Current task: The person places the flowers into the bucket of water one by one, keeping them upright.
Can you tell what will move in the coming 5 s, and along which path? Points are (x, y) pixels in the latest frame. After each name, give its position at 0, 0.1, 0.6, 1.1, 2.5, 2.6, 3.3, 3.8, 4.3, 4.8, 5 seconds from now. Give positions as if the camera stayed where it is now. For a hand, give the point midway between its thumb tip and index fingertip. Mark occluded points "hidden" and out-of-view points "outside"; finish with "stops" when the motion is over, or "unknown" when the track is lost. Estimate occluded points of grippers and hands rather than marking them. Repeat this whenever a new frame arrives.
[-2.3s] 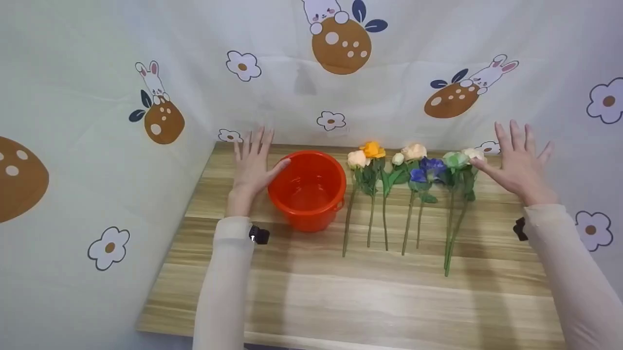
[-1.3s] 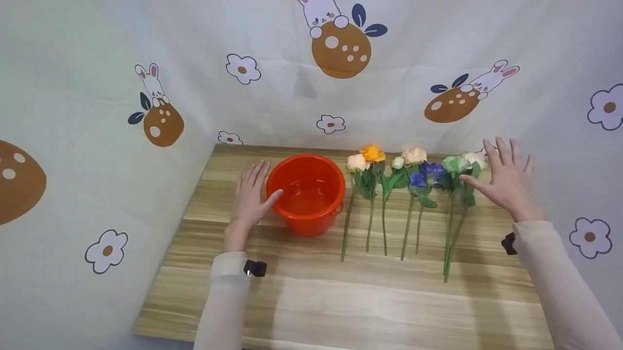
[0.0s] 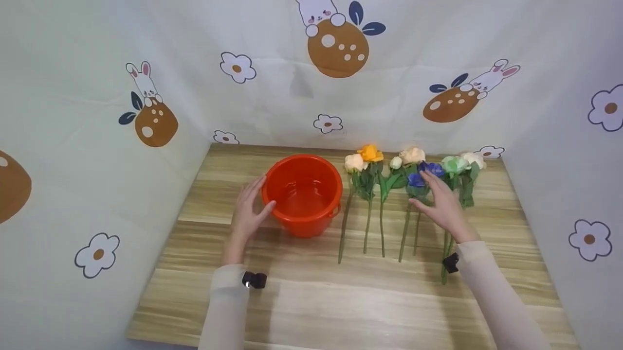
peach rose: (351, 189) (351, 189) (351, 189) (351, 189) (351, 189) (351, 189) (351, 187) (355, 180) (361, 172) (366, 164) (367, 159)
right hand: (411, 188) (406, 190) (387, 195) (368, 198) (348, 206) (348, 207) (348, 206) (349, 200) (353, 193) (358, 185) (360, 181)

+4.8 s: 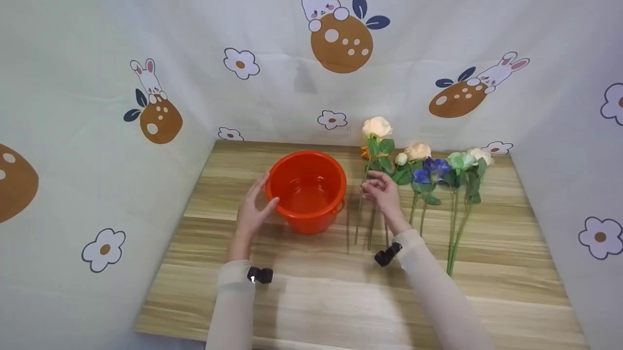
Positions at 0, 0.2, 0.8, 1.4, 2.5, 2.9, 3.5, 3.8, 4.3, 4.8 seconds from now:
peach rose: (370, 160) (372, 156) (375, 141) (380, 125) (367, 100) (354, 99) (328, 124) (318, 138) (304, 146) (298, 149)
right hand: (363, 182) (364, 178) (364, 167) (369, 155) (354, 136) (341, 134) (316, 157) (306, 168) (297, 177) (296, 181)

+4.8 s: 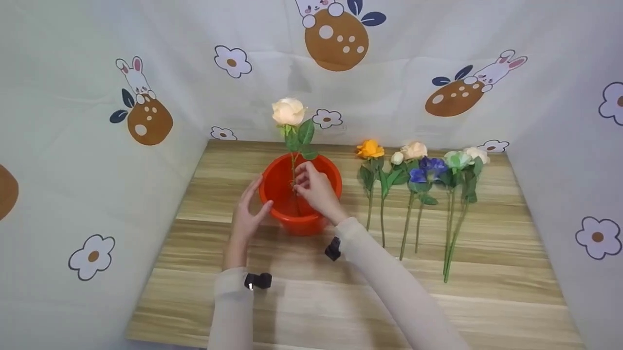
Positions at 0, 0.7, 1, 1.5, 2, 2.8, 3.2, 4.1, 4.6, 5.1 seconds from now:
peach rose: (292, 150) (286, 154) (282, 156) (277, 159) stops
right hand: (291, 183) (289, 186) (288, 186) (287, 185) (287, 183) (310, 165) (336, 159) (371, 182) (370, 192) (366, 198)

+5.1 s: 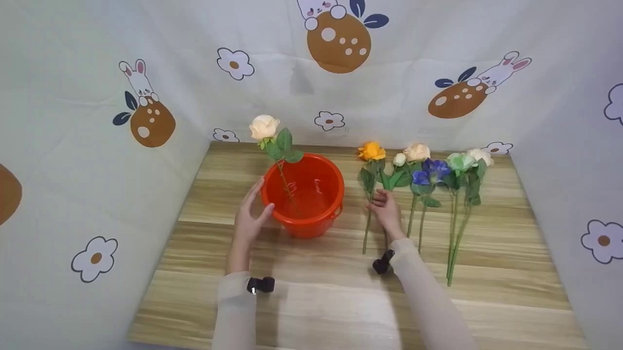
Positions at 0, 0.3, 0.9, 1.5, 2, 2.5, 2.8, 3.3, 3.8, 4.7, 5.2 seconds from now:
orange rose: (373, 178) (372, 178) (370, 178) (362, 178) (366, 172) (372, 162) (376, 150) (379, 133) (375, 116) (349, 102) (336, 111)
right hand: (369, 200) (366, 201) (366, 205) (363, 205) (365, 198) (369, 188) (370, 182) (373, 169) (368, 153) (340, 142) (326, 147)

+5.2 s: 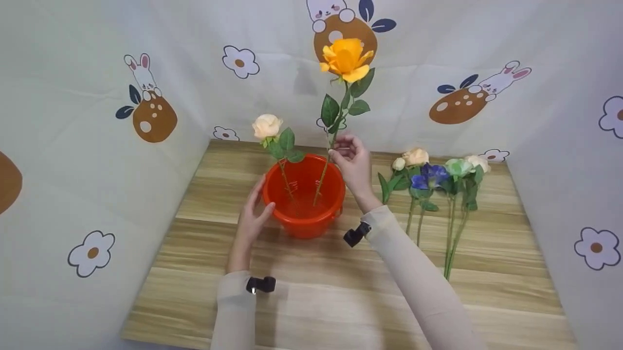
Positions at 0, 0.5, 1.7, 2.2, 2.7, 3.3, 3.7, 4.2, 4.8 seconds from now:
orange rose: (341, 113) (323, 127) (295, 148) stops
right hand: (329, 148) (316, 161) (301, 178) (301, 179) (299, 177) (299, 169) (307, 160) (336, 157) (359, 173)

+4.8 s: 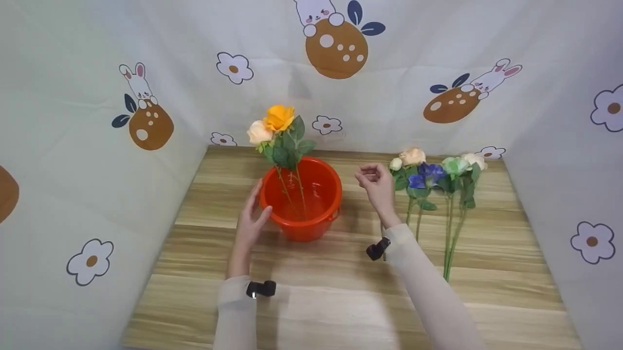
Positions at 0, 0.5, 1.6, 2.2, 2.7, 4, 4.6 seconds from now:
white tulip: (383, 203) (383, 203) (383, 203) (380, 203) (377, 205) (377, 175) (370, 148)
right hand: (355, 174) (366, 189) (378, 210) (378, 212) (377, 214) (373, 192) (363, 165)

